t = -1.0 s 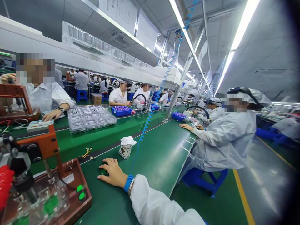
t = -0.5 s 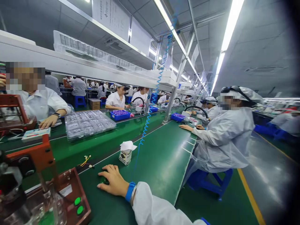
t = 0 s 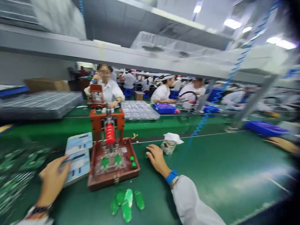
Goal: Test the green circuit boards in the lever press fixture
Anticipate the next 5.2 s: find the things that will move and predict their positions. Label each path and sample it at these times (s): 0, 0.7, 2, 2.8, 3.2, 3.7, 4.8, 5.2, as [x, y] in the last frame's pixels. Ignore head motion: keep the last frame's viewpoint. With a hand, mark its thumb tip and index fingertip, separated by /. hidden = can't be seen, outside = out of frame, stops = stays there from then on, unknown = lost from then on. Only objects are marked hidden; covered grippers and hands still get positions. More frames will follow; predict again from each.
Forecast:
red-handled press lever: [110, 133] [111, 134] [109, 135] [109, 106] [109, 96] stops
green oval circuit board: [105, 162] [105, 162] [105, 162] [105, 162] [105, 162] [105, 162] [147, 156] hidden
green oval circuit board: [118, 159] [118, 159] [118, 159] [118, 159] [118, 160] hidden [148, 157] hidden
green oval circuit board: [114, 206] [114, 206] [114, 206] [114, 206] [114, 206] hidden [114, 206] [105, 177]
green oval circuit board: [120, 197] [120, 197] [120, 197] [120, 197] [120, 197] [120, 197] [122, 201] [111, 172]
left hand: [70, 160]/[71, 159] [65, 162]/[66, 165] [50, 167]/[51, 157] [53, 165]/[57, 156] [57, 163]/[61, 155] [112, 209]/[118, 197] [122, 210]/[127, 192] [112, 182]/[115, 169]
right hand: [148, 152]/[146, 149] [114, 137]/[103, 125] [109, 145]/[102, 131] unknown

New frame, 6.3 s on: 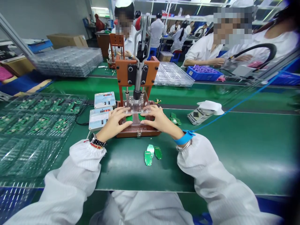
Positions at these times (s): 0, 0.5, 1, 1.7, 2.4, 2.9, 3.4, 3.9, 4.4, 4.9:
red-handled press lever: [139, 24] [139, 24] [139, 24] [143, 86] [143, 83] [142, 79] stops
green oval circuit board: [148, 159] [148, 159] [148, 159] [148, 159] [148, 159] [148, 159] [148, 159] [140, 160] [142, 159] [140, 157]
green oval circuit board: [150, 150] [150, 150] [150, 150] [150, 150] [150, 150] [150, 150] [151, 150] [147, 154] [149, 154] [146, 155]
green oval circuit board: [158, 153] [158, 153] [158, 153] [158, 153] [158, 153] [158, 153] [157, 153] [156, 153] [156, 155] [154, 158]
left hand: [131, 121]/[133, 115] [131, 122]/[129, 106] [111, 112]/[113, 107] [113, 123]/[113, 106] [106, 124]/[108, 105] [109, 130]/[109, 114] [150, 171]/[153, 149] [142, 165]/[144, 147] [145, 163]/[146, 147] [136, 167]/[134, 145]
right hand: [141, 122]/[140, 117] [140, 121]/[139, 119] [161, 77]/[159, 68] [138, 88]/[131, 87] [140, 92]/[141, 97] [151, 102]/[144, 112] [155, 156]/[149, 147] [154, 155]/[150, 146] [156, 159]/[151, 153] [153, 157]/[149, 153]

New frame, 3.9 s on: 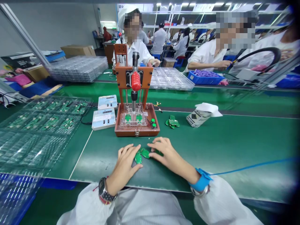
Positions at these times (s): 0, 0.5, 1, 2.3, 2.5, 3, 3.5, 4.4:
left hand: [140, 163]/[142, 146] [142, 161]/[144, 146] [133, 164]/[132, 142] [75, 125]/[69, 117] [77, 123]/[71, 119] [78, 122]/[75, 119] [74, 122]/[73, 120] [122, 163]/[135, 161]
right hand: [151, 153]/[147, 145] [153, 158]/[148, 152] [150, 156]/[147, 152] [153, 151]/[149, 149] [152, 151]/[149, 149] [152, 151]/[148, 149] [152, 150]/[148, 149] [128, 92]/[127, 72]

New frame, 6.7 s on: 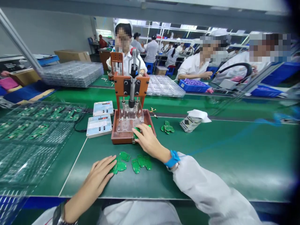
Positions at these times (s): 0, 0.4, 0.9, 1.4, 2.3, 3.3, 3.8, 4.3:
red-handled press lever: [135, 53] [135, 53] [135, 53] [135, 53] [135, 53] [135, 53] [136, 38] [135, 96]
green oval circuit board: [136, 133] [166, 127] hidden hidden hidden hidden hidden hidden
green oval circuit board: [148, 128] [167, 128] hidden hidden hidden hidden hidden hidden
green oval circuit board: [114, 168] [114, 168] [114, 168] [104, 167] [124, 124] stops
green oval circuit board: [121, 166] [121, 166] [117, 169] [113, 172] [135, 124] stops
left hand: [111, 173]/[119, 163] [118, 169]/[117, 157] [112, 174]/[116, 157] [106, 173]/[108, 157] [126, 127]/[127, 119] [127, 128]/[124, 113] [103, 117]/[103, 112] [109, 130]/[109, 111]
right hand: [137, 137]/[132, 129] [168, 128]/[166, 122] [123, 168]/[117, 161] [120, 171]/[113, 168] [132, 128]/[134, 122] [150, 99]/[148, 96] [129, 24]/[127, 35] [132, 101]/[123, 98]

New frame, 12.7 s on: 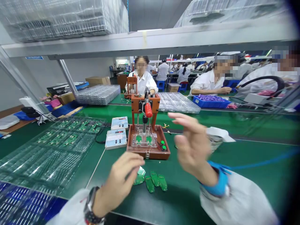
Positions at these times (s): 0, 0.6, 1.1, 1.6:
red-handled press lever: [148, 110] [148, 73] [148, 80] [148, 80]
green oval circuit board: [139, 179] [134, 181] [131, 182] [131, 179]
left hand: [138, 172]/[146, 169] [135, 184]/[146, 179] [131, 185]/[135, 172] [132, 188]/[135, 165]
right hand: [165, 135]/[164, 114] [144, 61]/[143, 69] [150, 141]/[148, 138] [139, 143]/[134, 139]

